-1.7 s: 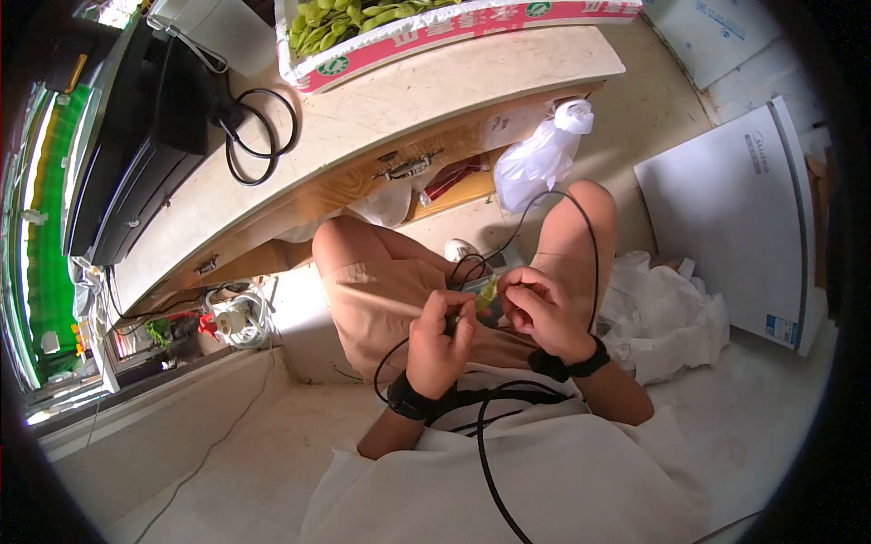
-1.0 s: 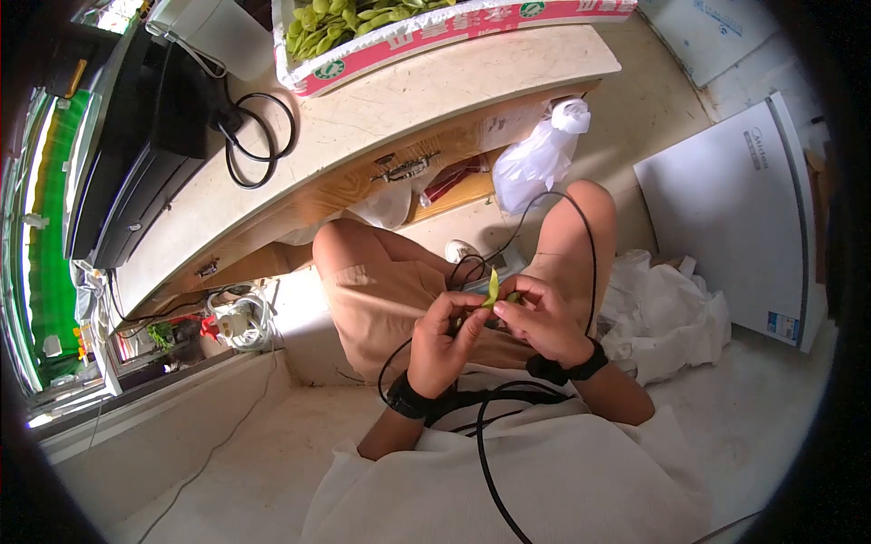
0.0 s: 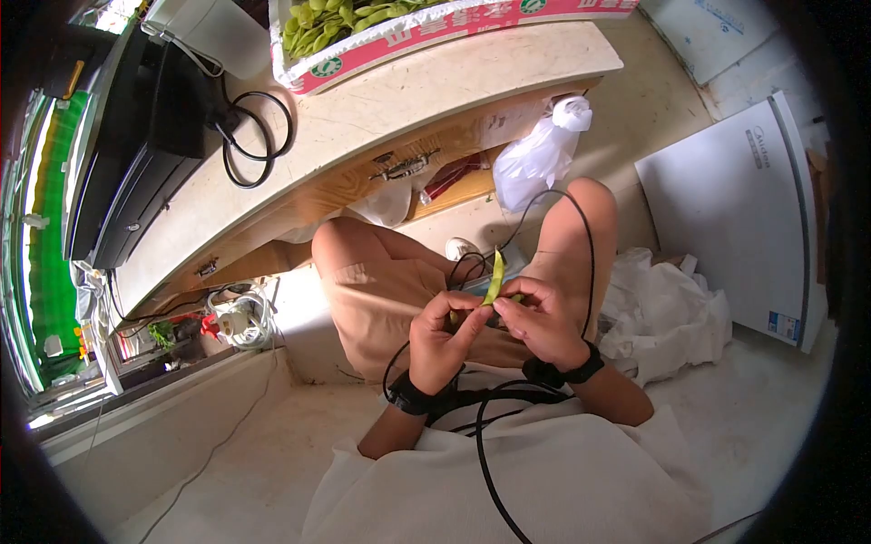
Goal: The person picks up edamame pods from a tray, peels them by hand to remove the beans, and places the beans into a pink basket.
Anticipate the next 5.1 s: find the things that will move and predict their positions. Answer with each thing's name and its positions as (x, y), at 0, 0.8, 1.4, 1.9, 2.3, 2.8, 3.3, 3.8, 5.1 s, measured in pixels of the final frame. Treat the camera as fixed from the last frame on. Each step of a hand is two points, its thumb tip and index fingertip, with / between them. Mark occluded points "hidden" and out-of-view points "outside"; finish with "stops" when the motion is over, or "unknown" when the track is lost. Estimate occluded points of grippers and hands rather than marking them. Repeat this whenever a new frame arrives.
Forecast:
green edamame pod: (495, 277) (493, 282) (475, 278) (484, 287) (506, 315) outside outside hidden hidden
green edamame pod: hidden (452, 318) (444, 317) (449, 323) (461, 334) hidden hidden hidden (430, 288)
shelled green beans: (517, 298) (511, 300) (514, 294) (532, 297) (597, 195) (667, 0) hidden hidden hidden
left hand: (486, 313)/(480, 307) (478, 310)/(475, 310) (470, 305)/(466, 306) (475, 315)/(470, 313) (487, 333)/(484, 329) (480, 324)/(489, 312) (468, 320)/(481, 312) (428, 288)/(458, 270) (415, 312)/(418, 306)
right hand: (499, 303)/(494, 301) (490, 307)/(492, 305) (520, 283)/(501, 295) (531, 266)/(507, 284) (509, 293)/(498, 293) outside outside (441, 265)/(444, 243) (438, 310)/(434, 307)

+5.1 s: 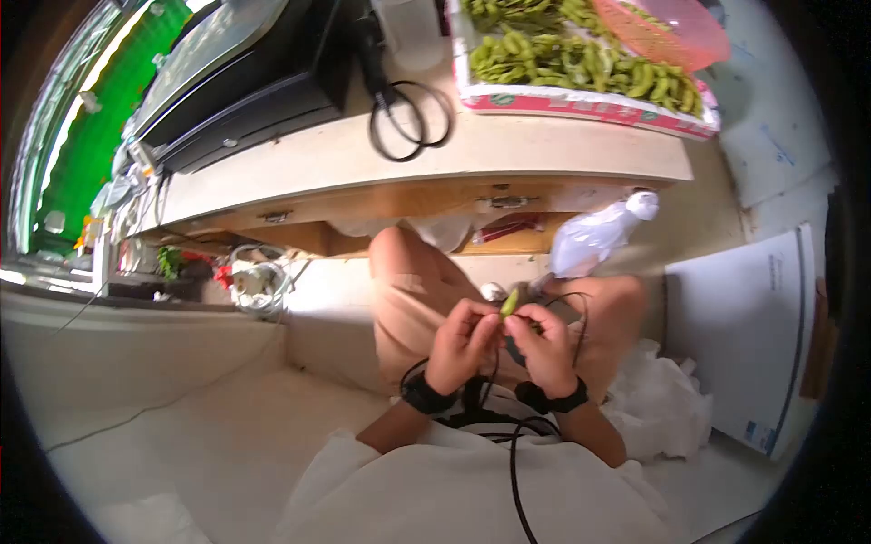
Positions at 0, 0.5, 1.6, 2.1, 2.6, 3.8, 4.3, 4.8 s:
green edamame pod: (510, 302) (514, 300) (525, 313) (526, 317) (531, 319) (521, 324) (528, 328) (531, 311)
shelled green beans: hidden hidden (545, 327) (545, 329) hidden hidden (556, 323) (581, 312)
left hand: (494, 317)/(496, 314) (500, 313)/(501, 313) (511, 327)/(516, 312) (516, 318)/(518, 322) (520, 326)/(520, 320) (513, 316)/(510, 311) (517, 318)/(512, 311) (513, 301)/(510, 293)
right hand: (510, 322)/(506, 320) (516, 314)/(516, 320) (524, 325)/(530, 327) (528, 330)/(532, 333) (527, 324)/(525, 330) (527, 334)/(530, 319) (559, 312)/(550, 319) (555, 310)/(550, 304)

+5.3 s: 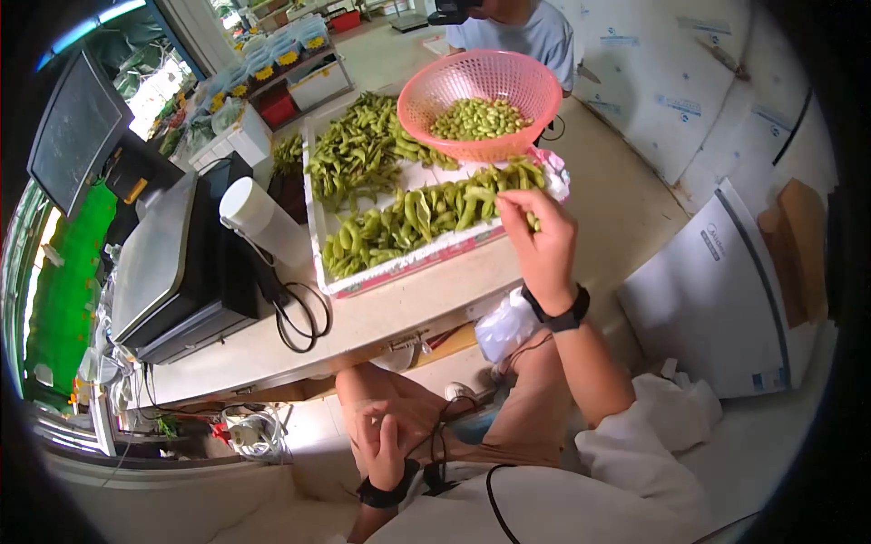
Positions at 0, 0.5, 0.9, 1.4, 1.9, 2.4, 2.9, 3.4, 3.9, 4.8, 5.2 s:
green edamame pod: (485, 196) (470, 167) hidden hidden hidden hidden hidden hidden hidden hidden hidden
handful of edamame pods: hidden hidden hidden hidden hidden hidden hidden (350, 125) (356, 105) (424, 469) (449, 476)
left hand: (384, 412)/(382, 402) (410, 408)/(406, 397) (375, 416)/(377, 408) (344, 438)/(346, 430) (347, 432)/(349, 424) (344, 433)/(349, 426) (333, 427)/(341, 421) (330, 428)/(343, 425) (328, 435)/(341, 432) (429, 486)/(435, 447) (459, 480)/(468, 455)
right hand: (505, 206)/(509, 199) (483, 175)/(483, 164) (467, 61)/(464, 61) (478, 72)/(480, 75) (377, 124)/(371, 94) (378, 187)/(355, 155) (378, 157)/(364, 152) (365, 133)/(358, 119) (350, 117)/(359, 108) (436, 481)/(414, 468) (468, 493)/(462, 479)

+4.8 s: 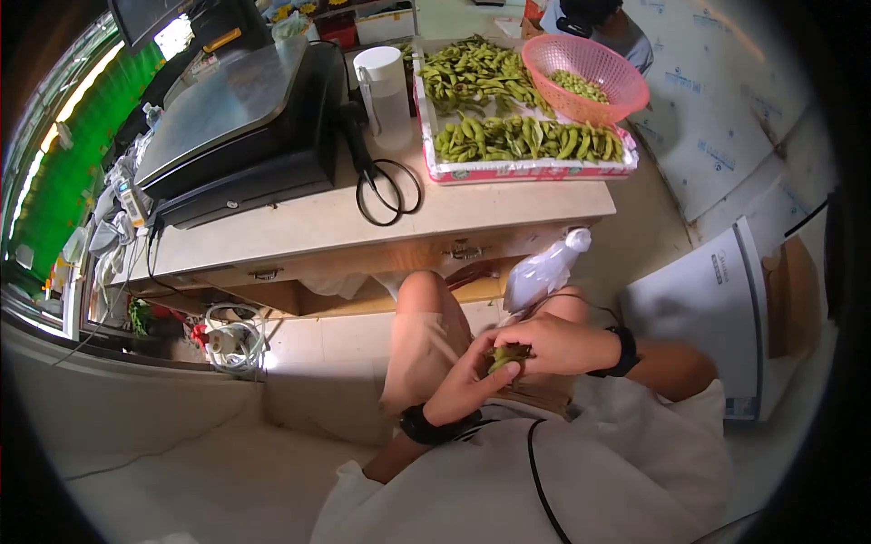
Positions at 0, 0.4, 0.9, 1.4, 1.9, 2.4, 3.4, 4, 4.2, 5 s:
handful of edamame pods: (508, 356) (514, 378) (503, 382) (487, 348) (488, 352) (491, 360) (493, 362) (489, 361) (488, 362) (501, 371)
left hand: (515, 372)/(518, 336) (525, 381)/(530, 360) (495, 363)/(504, 359) (477, 337)/(494, 335) (478, 339)/(495, 339) (482, 344)/(496, 346) (483, 345)/(498, 348) (481, 346)/(496, 349) (479, 347)/(495, 349) (500, 355)/(513, 357)
right hand: (516, 372)/(497, 355) (532, 397)/(528, 381) (529, 383)/(524, 365) (506, 373)/(505, 340) (711, 416)/(713, 372) (728, 397)/(729, 369) (647, 439)/(655, 411) (593, 406)/(598, 386) (564, 415)/(579, 361) (532, 377)/(535, 366)

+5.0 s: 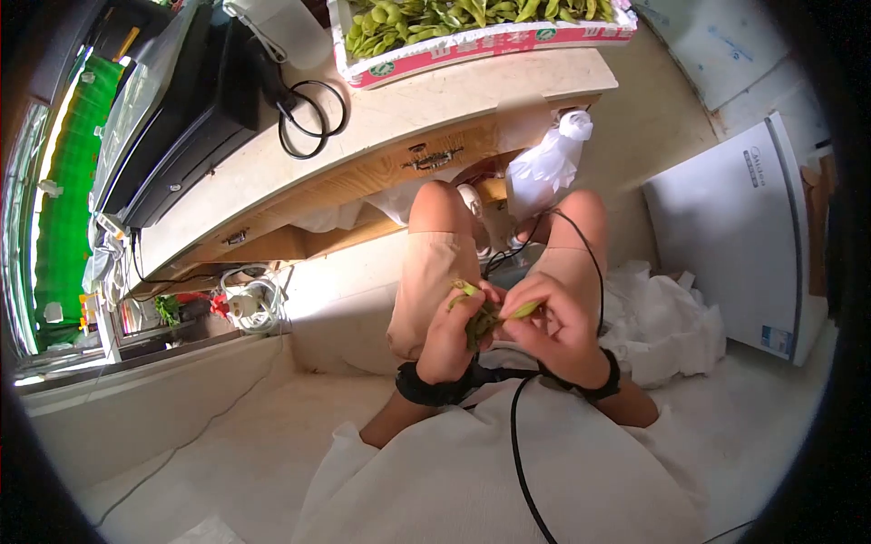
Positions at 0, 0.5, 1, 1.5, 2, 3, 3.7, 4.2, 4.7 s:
handful of edamame pods: (476, 314) (542, 294) (599, 253) (553, 287) (455, 280) (499, 237) (518, 255) (512, 264) (514, 261)
green edamame pod: (524, 310) (587, 254) (630, 263) (577, 262) (527, 264) (524, 246) (552, 247) (549, 254) (552, 261)
left hand: (473, 293)/(491, 295) (558, 297)/(565, 292) (584, 221)/(605, 230) (538, 229)/(576, 254) (478, 274)/(485, 271) (521, 236)/(516, 227) (545, 263)/(540, 245) (542, 272)/(537, 262) (537, 271)/(533, 266)
right hand: (508, 330)/(510, 316) (566, 271)/(567, 269) (615, 267)/(614, 265) (568, 272)/(572, 256) (513, 290)/(508, 256) (576, 243)/(578, 237) (560, 257)/(555, 252) (560, 265)/(550, 264) (558, 268)/(557, 271)

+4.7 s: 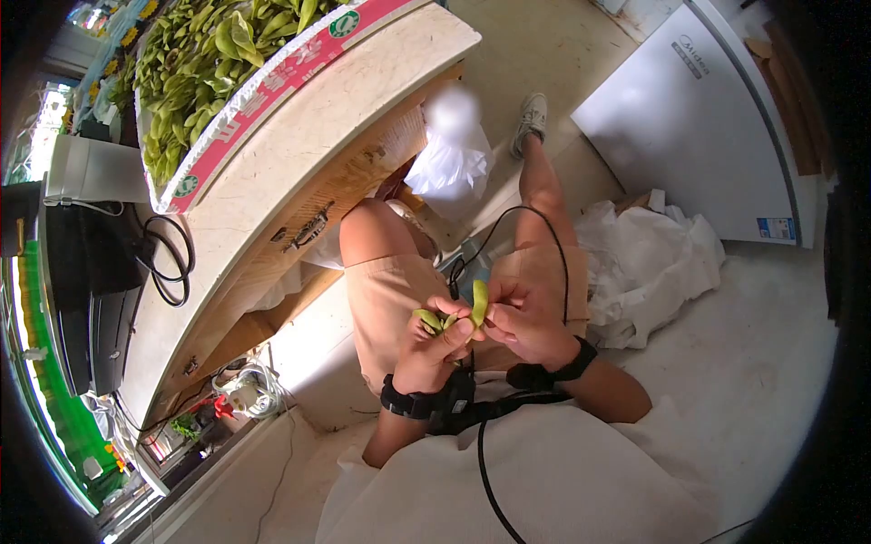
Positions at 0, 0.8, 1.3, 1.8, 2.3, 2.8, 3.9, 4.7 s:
handful of edamame pods: (433, 321) (433, 333) (455, 335) (453, 337) (443, 334) (410, 335) (368, 342) hidden
green edamame pod: (479, 302) (489, 304) (491, 303) (487, 303) (486, 317) (460, 309) hidden hidden
left hand: (465, 322)/(459, 315) (467, 323)/(467, 316) (480, 324)/(476, 312) (473, 325)/(469, 315) (470, 323)/(472, 319) (437, 322)/(441, 319) (387, 336)/(397, 322) (440, 328)/(457, 310)
right hand: (488, 308)/(489, 311) (478, 330)/(480, 309) (488, 316)/(481, 297) (490, 314)/(476, 300) (496, 310)/(481, 305) (483, 297)/(487, 296) (234, 240)/(240, 217) (479, 306)/(477, 296)

